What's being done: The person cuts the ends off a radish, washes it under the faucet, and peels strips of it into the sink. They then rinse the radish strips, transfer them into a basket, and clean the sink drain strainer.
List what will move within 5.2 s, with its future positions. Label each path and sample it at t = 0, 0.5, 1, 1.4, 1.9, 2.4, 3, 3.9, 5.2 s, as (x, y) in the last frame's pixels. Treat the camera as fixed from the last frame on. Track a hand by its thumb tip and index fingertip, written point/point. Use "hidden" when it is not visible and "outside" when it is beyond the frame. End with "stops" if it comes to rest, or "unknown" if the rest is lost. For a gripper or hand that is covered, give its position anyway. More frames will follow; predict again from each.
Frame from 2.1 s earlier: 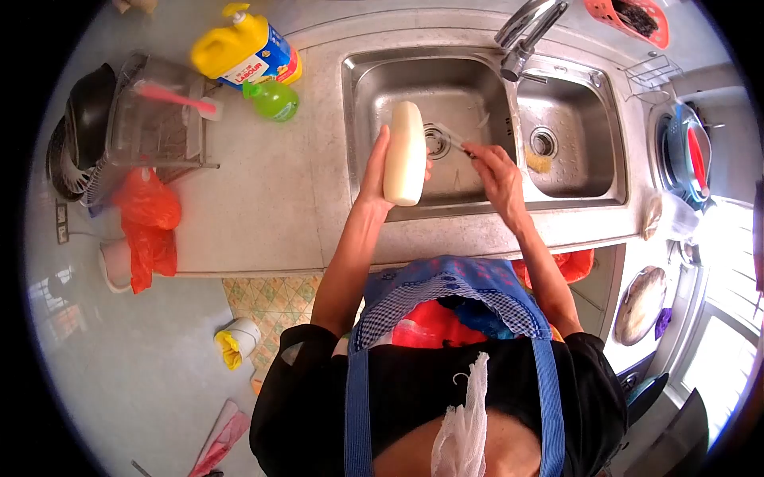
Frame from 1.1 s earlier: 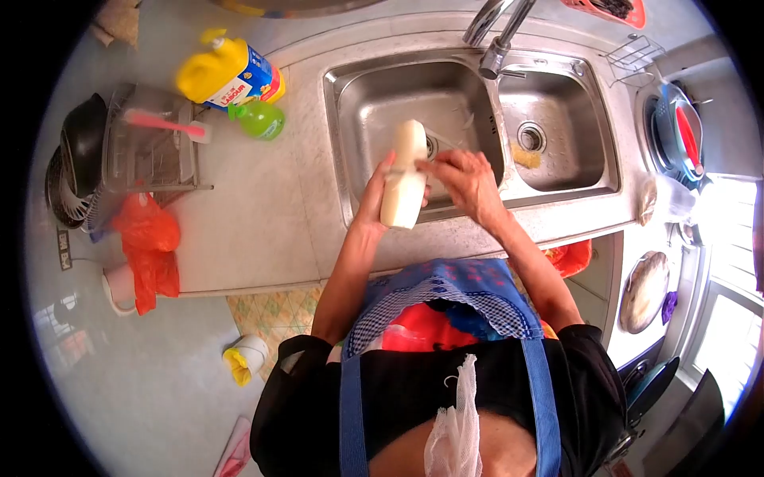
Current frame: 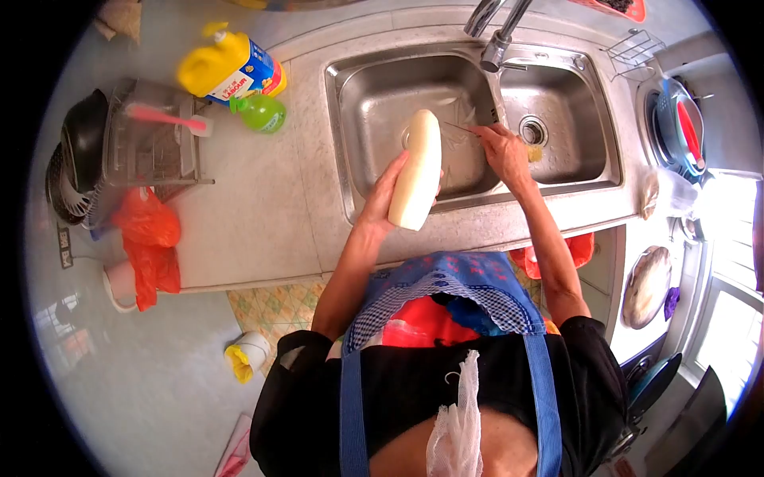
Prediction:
white daikon radish: (419, 171) (416, 164) (417, 186) (411, 185) (408, 178) (423, 183) (409, 188) (408, 159) (402, 159)
metal peeler with wooden handle: (470, 130) (438, 140) (451, 132) (445, 121) (428, 179) (448, 127) (436, 121) (417, 188) (464, 139)
left hand: (401, 149)/(433, 155) (398, 150)/(427, 154) (393, 175)/(433, 178) (390, 173)/(432, 183) (390, 165)/(428, 173) (409, 177)/(417, 153) (393, 186)/(413, 165) (392, 135)/(418, 143) (384, 146)/(415, 143)
right hand: (484, 141)/(472, 129) (459, 156)/(440, 138) (463, 134)/(453, 126) (473, 137)/(455, 121) (464, 182)/(440, 167) (436, 138)/(441, 124) (463, 137)/(447, 114) (448, 197)/(422, 183) (473, 153)/(461, 139)

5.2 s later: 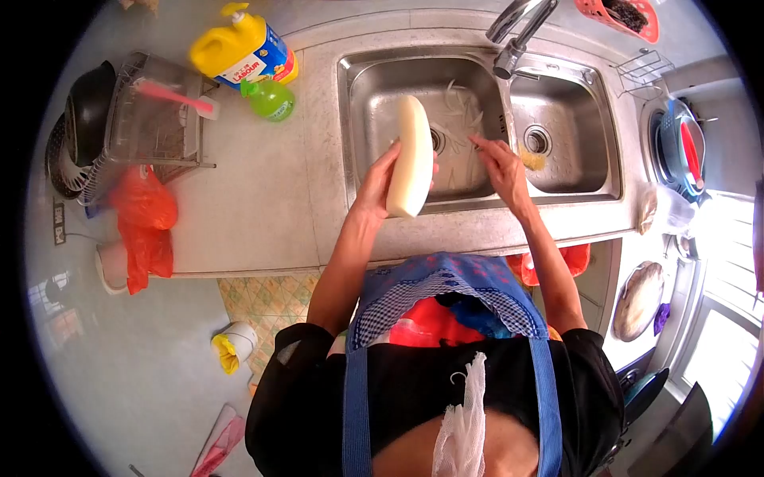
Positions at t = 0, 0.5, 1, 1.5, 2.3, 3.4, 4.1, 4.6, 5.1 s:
white daikon radish: (413, 156) (415, 158) (411, 155) (420, 164) (405, 150) (412, 161) (407, 151) (402, 172) (397, 154)
metal peeler with wooden handle: (475, 142) (427, 170) (476, 142) (440, 140) (423, 189) (431, 151) (418, 193) (450, 121) (417, 191)
left hand: (397, 141)/(427, 142) (403, 140)/(424, 147) (401, 139)/(427, 150) (405, 146)/(432, 156) (388, 135)/(413, 140) (397, 145)/(418, 151) (390, 137)/(414, 142) (382, 159)/(408, 164) (380, 133)/(409, 145)
right hand: (482, 156)/(472, 141) (453, 180)/(433, 165) (483, 159)/(473, 142) (458, 159)/(442, 141) (453, 196)/(431, 182) (453, 165)/(434, 151) (447, 203)/(422, 189) (459, 134)/(444, 121) (448, 198)/(425, 184)

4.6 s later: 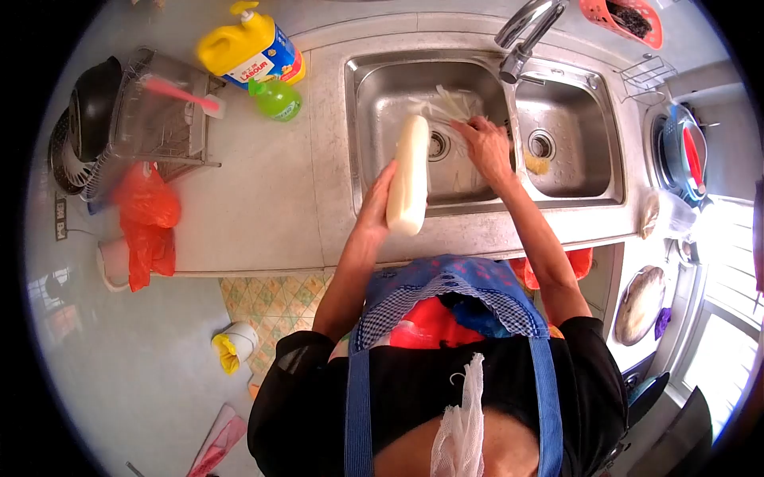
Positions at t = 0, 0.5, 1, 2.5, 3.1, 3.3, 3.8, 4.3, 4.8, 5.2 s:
white daikon radish: (409, 174) (405, 156) (408, 170) (403, 159) (415, 176) (413, 179) (408, 157) (418, 179) (403, 160) (413, 166)
metal peeler with wooden handle: (457, 124) (425, 193) (431, 128) (464, 153) (441, 135) (443, 132) (432, 187) (449, 131) (459, 156) (431, 167)
left hand: (390, 160)/(415, 166) (388, 135)/(417, 147) (392, 153)/(420, 156) (386, 136)/(417, 147) (399, 151)/(427, 160) (401, 159)/(427, 166) (387, 132)/(419, 144) (402, 158)/(428, 166) (389, 138)/(416, 144) (399, 143)/(424, 152)
right hand: (465, 137)/(452, 124) (455, 200)/(433, 185) (451, 137)/(435, 124) (475, 167)/(465, 153) (451, 150)/(440, 137) (454, 140)/(446, 132) (457, 195)/(439, 180) (460, 140)/(449, 129) (466, 172)/(457, 157) (456, 177)/(438, 160)

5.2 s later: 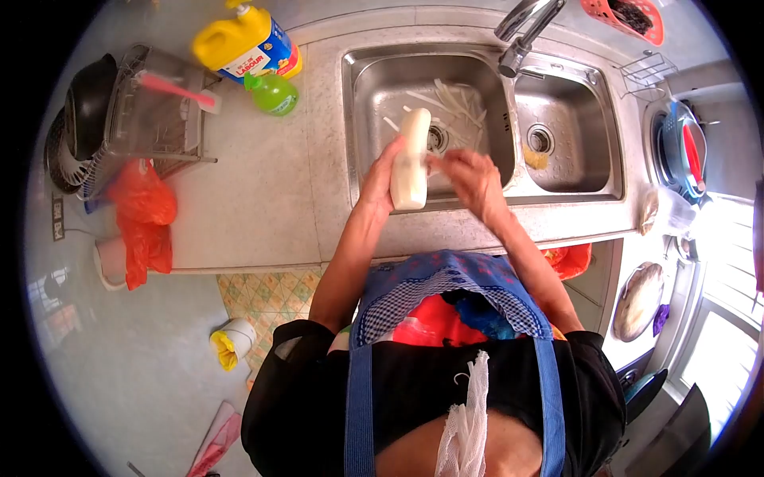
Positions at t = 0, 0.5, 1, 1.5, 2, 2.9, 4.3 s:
white daikon radish: (411, 160) (414, 152) (425, 172) (416, 165) (426, 186) (418, 175) (414, 188)
metal peeler with wooden handle: (430, 161) (425, 190) (454, 126) (421, 203) (456, 148) (485, 119) (484, 127)
left hand: (397, 137)/(422, 145) (397, 132)/(421, 137) (408, 154)/(431, 153) (401, 151)/(418, 142) (415, 183)/(425, 154) (416, 198)/(425, 159) (401, 199)/(429, 182)
right hand: (455, 170)/(437, 153) (455, 201)/(435, 184) (465, 143)/(454, 129) (453, 204)/(431, 188) (462, 153)/(455, 146) (474, 136)/(481, 115) (486, 142)/(481, 123)

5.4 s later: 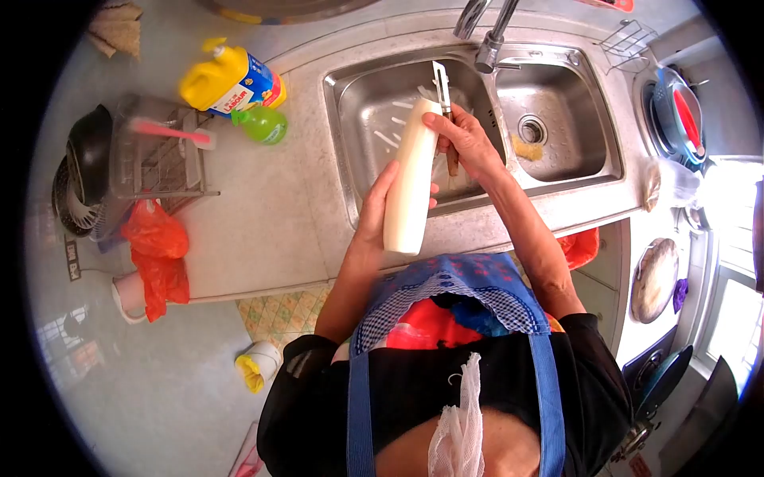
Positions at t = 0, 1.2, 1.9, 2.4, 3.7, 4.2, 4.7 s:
white daikon radish: (412, 176) (396, 201) (405, 210) (412, 221) (414, 214) (409, 202) (410, 195)
metal peeler with wooden handle: (446, 111) (426, 137) (470, 133) (453, 146) (467, 134) (451, 131) (451, 133)
left hand: (392, 161)/(427, 161) (379, 186)/(426, 183) (390, 205)/(434, 188) (389, 199)/(449, 191) (392, 186)/(451, 181) (408, 175)/(437, 170) (428, 176)/(423, 158)
right hand: (431, 114)/(426, 120) (442, 150)/(431, 123) (474, 141)/(472, 124) (458, 154)/(454, 142) (468, 146)/(465, 134) (468, 144)/(462, 128) (464, 150)/(457, 134)

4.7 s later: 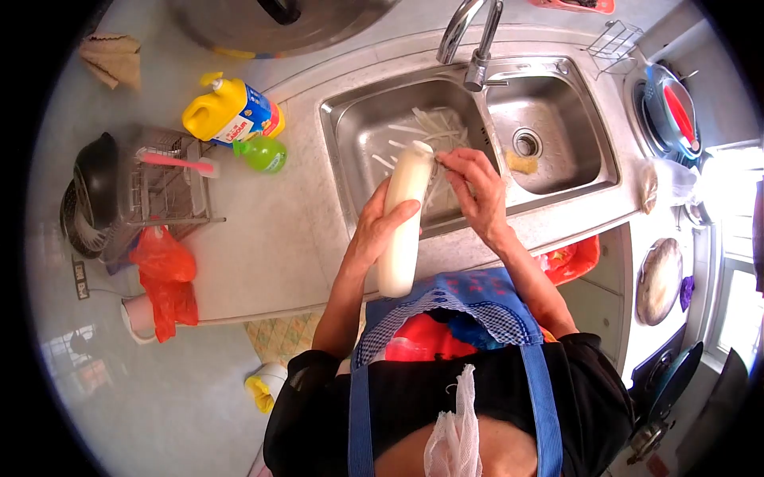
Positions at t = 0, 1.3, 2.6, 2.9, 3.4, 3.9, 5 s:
white daikon radish: (402, 219) (397, 195) (333, 173) (335, 191) (326, 200) (343, 187) (363, 201)
metal peeler with wooden handle: (438, 157) (451, 143) (445, 178) (440, 180) (500, 81) (491, 92) (422, 103)
chrome faucet lever: (497, 82) (497, 82) (497, 82) (497, 82) (493, 81) (482, 89) (484, 88)
left hand: (417, 201)/(413, 183) (408, 231)/(390, 197) (333, 182)/(331, 157) (361, 212)/(334, 175) (346, 220)/(324, 188) (305, 190)/(325, 172) (328, 194)/(355, 181)
right hand: (451, 173)/(443, 158) (452, 160)/(445, 144) (448, 188)/(450, 156) (442, 191)/(442, 170) (493, 91)/(491, 82) (490, 96)/(489, 91) (410, 88)/(401, 93)

